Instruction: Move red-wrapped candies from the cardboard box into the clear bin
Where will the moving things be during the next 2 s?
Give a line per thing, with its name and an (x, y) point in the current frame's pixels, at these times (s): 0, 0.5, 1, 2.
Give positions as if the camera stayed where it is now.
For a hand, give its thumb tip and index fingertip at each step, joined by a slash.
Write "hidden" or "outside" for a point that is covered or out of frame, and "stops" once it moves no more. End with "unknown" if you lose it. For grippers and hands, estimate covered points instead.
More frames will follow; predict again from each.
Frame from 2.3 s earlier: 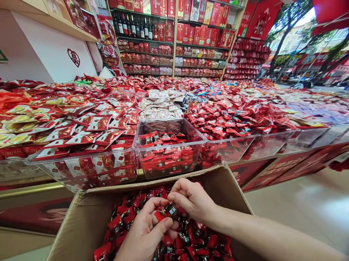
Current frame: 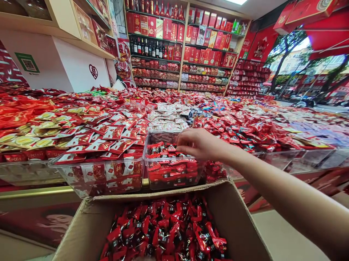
red and black wrapped candy: hidden hidden (170, 237) (170, 209)
right hand: (178, 152)/(179, 153) (182, 256)/(181, 242) (174, 242)/(178, 229) (176, 201)/(169, 201)

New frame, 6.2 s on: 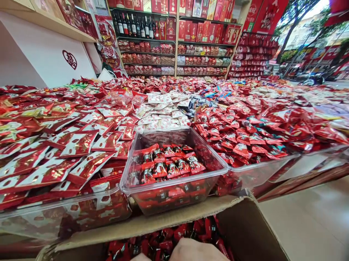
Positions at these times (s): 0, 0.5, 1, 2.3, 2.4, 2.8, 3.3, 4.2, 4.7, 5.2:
red and black wrapped candy: hidden hidden outside (156, 169) (147, 149) hidden hidden hidden hidden hidden

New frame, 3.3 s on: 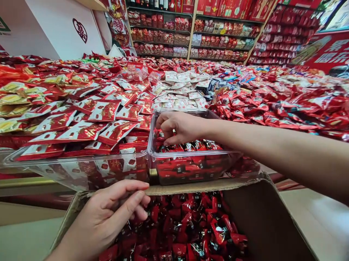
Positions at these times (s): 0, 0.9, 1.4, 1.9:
right hand: (168, 145)/(172, 141) (158, 142)/(169, 139) outside/(205, 256) (186, 232)/(186, 219)

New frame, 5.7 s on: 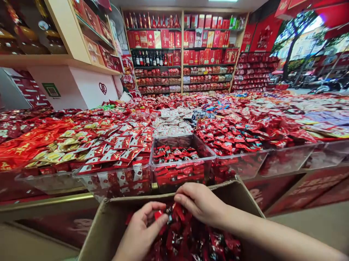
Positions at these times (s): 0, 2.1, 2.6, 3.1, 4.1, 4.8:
red and black wrapped candy: hidden hidden hidden hidden (175, 222) (173, 215)
right hand: (177, 200)/(178, 205) (172, 156)/(172, 155) (167, 141)/(166, 143) (177, 226)/(179, 219) (177, 235)/(178, 221) (182, 214)/(176, 202)

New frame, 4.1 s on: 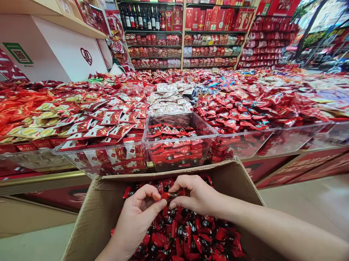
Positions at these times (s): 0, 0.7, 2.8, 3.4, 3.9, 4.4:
left hand: (166, 202)/(160, 204) (169, 200)/(163, 182) unknown
right hand: (170, 209)/(171, 196) (175, 190)/(169, 179) (178, 130)/(176, 130) (164, 138)/(162, 142) (167, 203)/(170, 195) (167, 187)/(172, 192)

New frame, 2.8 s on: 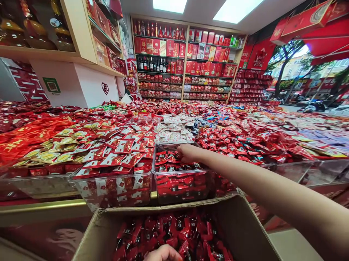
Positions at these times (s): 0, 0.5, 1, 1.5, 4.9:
right hand: (184, 159)/(181, 159) (176, 170)/(173, 172) (175, 244)/(176, 234) (175, 223)/(180, 231) outside/(179, 256)

